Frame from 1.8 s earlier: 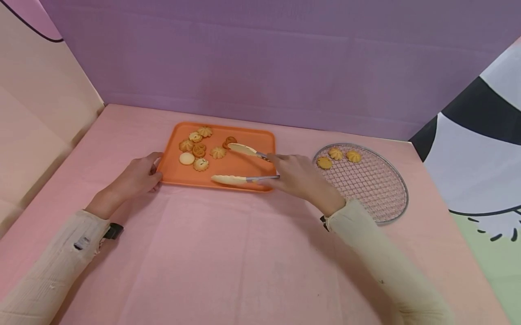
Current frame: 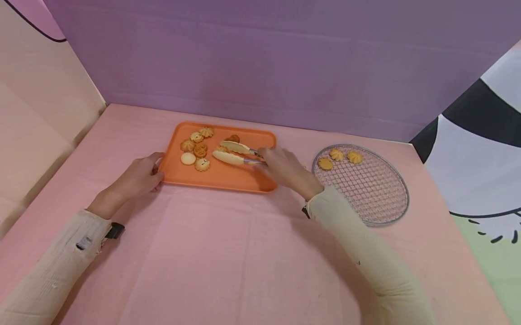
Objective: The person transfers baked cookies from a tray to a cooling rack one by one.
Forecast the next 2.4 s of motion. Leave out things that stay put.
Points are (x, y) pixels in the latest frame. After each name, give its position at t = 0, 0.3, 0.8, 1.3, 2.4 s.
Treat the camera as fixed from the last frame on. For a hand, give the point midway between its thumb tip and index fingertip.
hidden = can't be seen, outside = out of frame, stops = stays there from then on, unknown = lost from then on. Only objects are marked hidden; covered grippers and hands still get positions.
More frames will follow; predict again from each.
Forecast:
metal tongs with cream tips: (252, 157) (255, 155) (262, 158) (277, 164) (316, 179)
golden swirl cookie: (221, 150) (224, 150) (227, 151) (239, 155) (276, 163)
right hand: (266, 163) (269, 157) (277, 160) (291, 166) (331, 183)

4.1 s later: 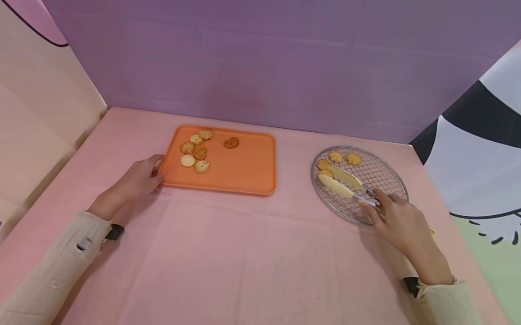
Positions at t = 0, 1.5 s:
metal tongs with cream tips: (361, 194) (348, 195)
right hand: (375, 197) (360, 196)

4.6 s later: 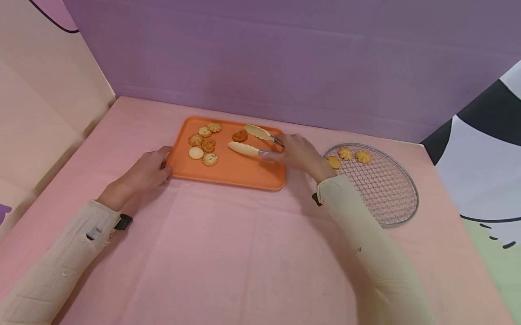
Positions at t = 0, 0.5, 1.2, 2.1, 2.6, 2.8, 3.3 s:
metal tongs with cream tips: (269, 148) (270, 143) (270, 143) (281, 147) (296, 154) (302, 158) (315, 167)
dark brown cookie: (239, 136) (240, 135) (240, 136) (246, 141) (257, 149) (263, 152) (275, 158)
right hand: (276, 149) (278, 145) (277, 146) (290, 148) (305, 156) (311, 160) (325, 168)

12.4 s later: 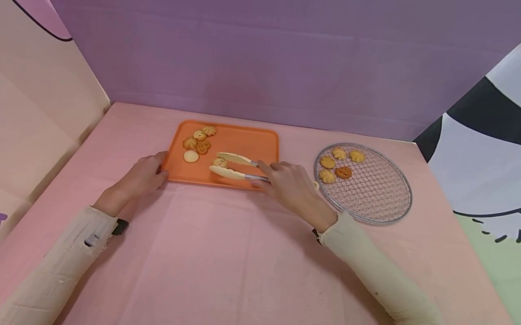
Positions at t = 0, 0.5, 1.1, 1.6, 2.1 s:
metal tongs with cream tips: (253, 171) (269, 174) (287, 178) (305, 181) (331, 181)
pale chocolate chip cookie: (220, 162) (234, 163) (252, 165) (270, 166) (295, 162)
right hand: (265, 174) (279, 177) (298, 181) (316, 184) (340, 182)

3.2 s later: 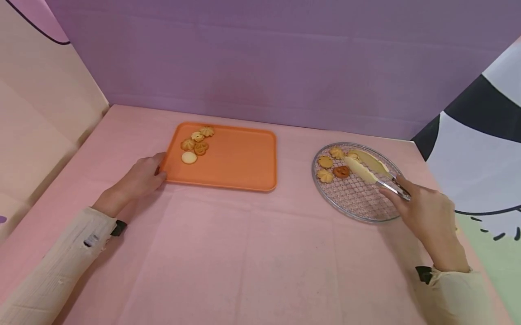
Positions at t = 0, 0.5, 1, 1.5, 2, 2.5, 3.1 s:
metal tongs with cream tips: (387, 181) (395, 184) (402, 187) (402, 186) (402, 186) (396, 182) (370, 185)
pale chocolate chip cookie: (352, 157) (363, 162) (372, 163) (372, 165) hidden hidden hidden
right hand: (392, 184) (400, 187) (408, 189) (408, 190) (408, 190) (403, 185) (380, 189)

